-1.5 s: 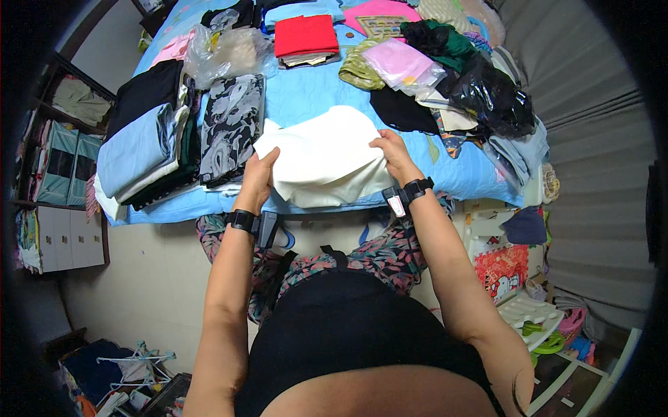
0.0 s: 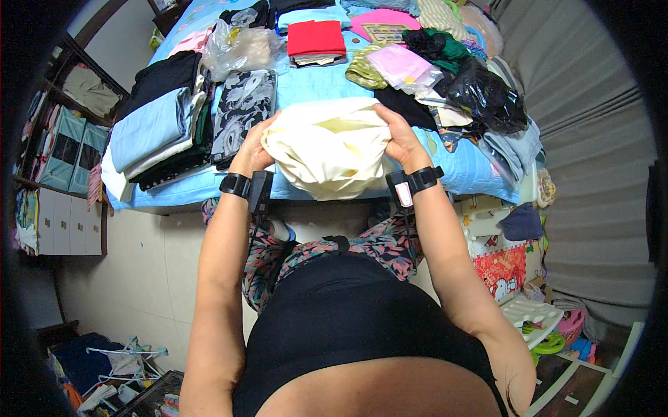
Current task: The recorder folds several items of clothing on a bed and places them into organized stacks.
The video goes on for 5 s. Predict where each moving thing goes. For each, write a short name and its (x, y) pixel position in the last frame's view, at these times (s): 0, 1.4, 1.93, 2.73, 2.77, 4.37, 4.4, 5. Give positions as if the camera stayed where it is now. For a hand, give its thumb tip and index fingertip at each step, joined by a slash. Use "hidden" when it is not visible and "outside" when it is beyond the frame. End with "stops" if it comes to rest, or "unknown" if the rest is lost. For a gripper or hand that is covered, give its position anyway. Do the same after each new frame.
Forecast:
white padded camisole: (328, 146) (347, 146) (343, 146) (353, 152) (353, 151) (333, 157) (334, 157) (337, 135)
left hand: (278, 111)/(295, 114) (312, 155)/(324, 145) (288, 130)/(309, 130) (310, 140)/(309, 137) (322, 146)/(315, 133) (287, 161)/(277, 159) (287, 152)/(276, 150) (295, 131)/(287, 123)
right hand: (374, 106)/(363, 108) (392, 134)/(369, 127) (390, 132)/(376, 130) (395, 110)/(380, 109) (391, 111)/(377, 111) (394, 142)/(393, 145) (390, 141)/(391, 145) (385, 127)/(388, 122)

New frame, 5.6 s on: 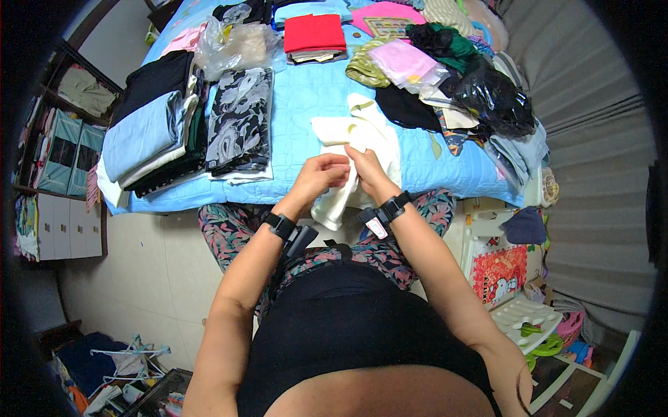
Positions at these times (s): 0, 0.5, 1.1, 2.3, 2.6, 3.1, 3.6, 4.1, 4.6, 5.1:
white padded camisole: (365, 144) (321, 148) (343, 161) (341, 146) (339, 146) (339, 148) (319, 140) (332, 135) (328, 139) (326, 138)
left hand: (345, 168)/(348, 163) (262, 137)/(292, 138) (306, 147)/(296, 148) (291, 156)/(272, 153) (302, 152)/(293, 148) (290, 148)/(299, 139) (265, 145)/(270, 129) (274, 141)/(265, 127) (252, 134)/(258, 125) (281, 145)/(269, 130)
right hand: (347, 144)/(341, 146) (364, 102)/(339, 99) (385, 145)/(386, 148) (403, 148)/(403, 156) (386, 149)/(385, 150) (397, 146)/(385, 139) (385, 132)/(375, 123) (402, 131)/(395, 126) (406, 122)/(395, 113) (371, 132)/(370, 127)

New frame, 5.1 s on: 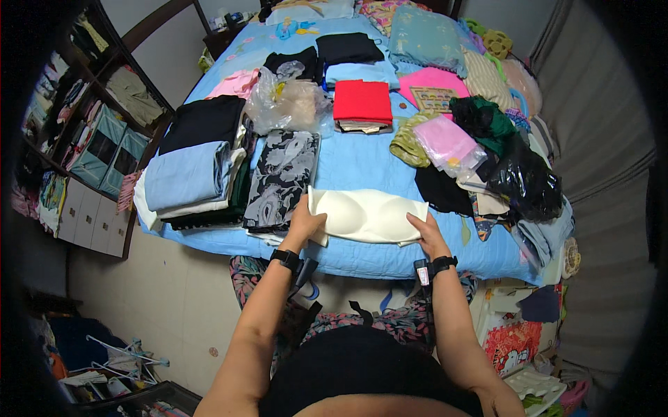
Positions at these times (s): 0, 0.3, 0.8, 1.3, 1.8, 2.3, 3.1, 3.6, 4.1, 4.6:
white padded camisole: (367, 216) (370, 220) (368, 223) (377, 223) (367, 219) (359, 183) (275, 105) (282, 108) (287, 100) (301, 103)
clear plastic bag: (288, 104) (288, 104) (330, 106) (392, 105) (411, 108) stops
left hand: (324, 215)/(315, 198) (307, 154)/(292, 125) (329, 118)/(334, 112) (403, 137)/(398, 105) (321, 227)/(309, 234) (325, 188)/(317, 179) (273, 111)/(264, 94) (276, 106)/(252, 95) (270, 112)/(260, 107) (393, 137)/(399, 125)
right hand: (410, 216)/(410, 209) (421, 215)/(417, 210) (423, 210)/(415, 212) (418, 207)/(409, 208) (416, 219)/(414, 216) (426, 182)/(415, 178) (288, 115)/(285, 92) (291, 122)/(289, 101) (300, 127)/(305, 104) (388, 215)/(403, 191)

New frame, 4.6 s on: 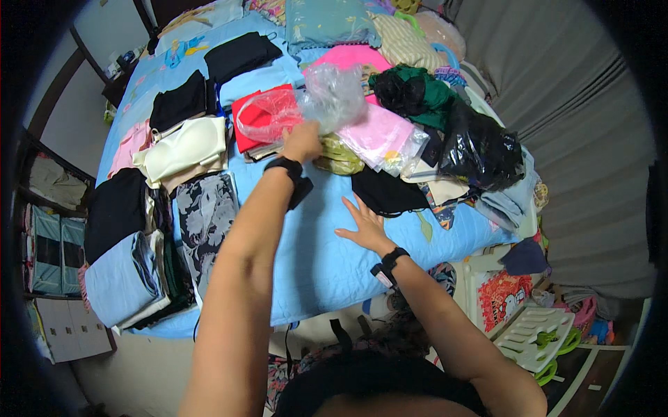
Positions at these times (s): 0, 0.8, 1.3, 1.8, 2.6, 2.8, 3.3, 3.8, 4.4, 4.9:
clear plastic bag: (322, 100) (164, 141) stops
pink item in clear packet: (382, 138) (382, 138) (381, 136) (364, 147) (347, 84) stops
green patterned sheer top: (338, 156) (338, 156) (338, 156) (338, 156) (352, 137) (353, 144) (309, 229) (300, 240) (298, 247) (366, 225)
left hand: (316, 145)/(318, 127) (279, 129)/(267, 115) (375, 143)/(372, 149) (346, 156)/(343, 164) (336, 160)/(332, 137) (323, 158)/(329, 160) (297, 270)/(302, 272) (265, 281)/(269, 277) (246, 300)/(251, 292) (260, 282)/(260, 273)
right hand: (337, 233)/(345, 200) (338, 230)/(349, 195) (331, 232)/(347, 205) (334, 230)/(345, 193) (333, 230)/(344, 192) (335, 231)/(346, 194) (338, 214)/(335, 203) (388, 227)/(383, 229) (361, 196)/(357, 190) (428, 231)/(423, 229)

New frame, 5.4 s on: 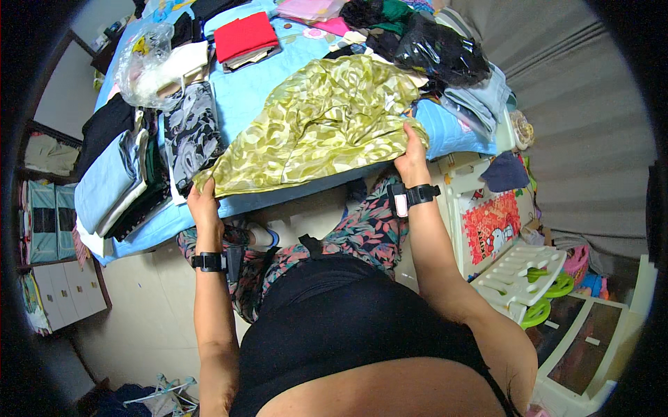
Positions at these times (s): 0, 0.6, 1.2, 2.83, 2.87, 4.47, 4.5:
green patterned sheer top: (324, 125) (332, 103) (266, 128) (297, 128) (296, 128) (281, 158) (281, 158)
left hand: (211, 178)/(212, 173) (310, 138)/(294, 107) (194, 133)/(206, 110) (340, 155)/(329, 142) (336, 153)/(328, 144) (247, 179)/(252, 160) (251, 181)/(256, 162)
right hand: (405, 123)/(397, 121) (335, 121)/(330, 112) (315, 165)/(311, 155) (395, 100)/(389, 99) (398, 99)/(392, 98) (334, 166)/(322, 156) (338, 171)/(325, 162)

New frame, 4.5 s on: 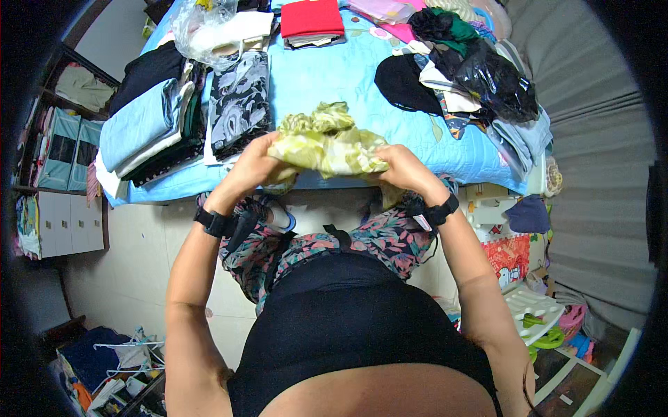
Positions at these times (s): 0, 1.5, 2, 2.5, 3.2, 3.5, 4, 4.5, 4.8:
green patterned sheer top: (326, 145) (344, 137) (343, 137) (307, 223) (317, 276) (307, 247) (309, 188) (317, 181) (316, 178)
left hand: (293, 159)/(302, 142) (295, 169)/(283, 168) (330, 202)/(321, 191) (192, 252)/(210, 203) unknown
right hand: (379, 171)/(368, 159) (390, 158)/(379, 149) (393, 168)/(385, 151) (399, 272)/(372, 231) (582, 129)/(558, 62) (532, 86)/(491, 56) (402, 86)/(389, 79) (411, 110)/(420, 76) (413, 120)/(419, 68)

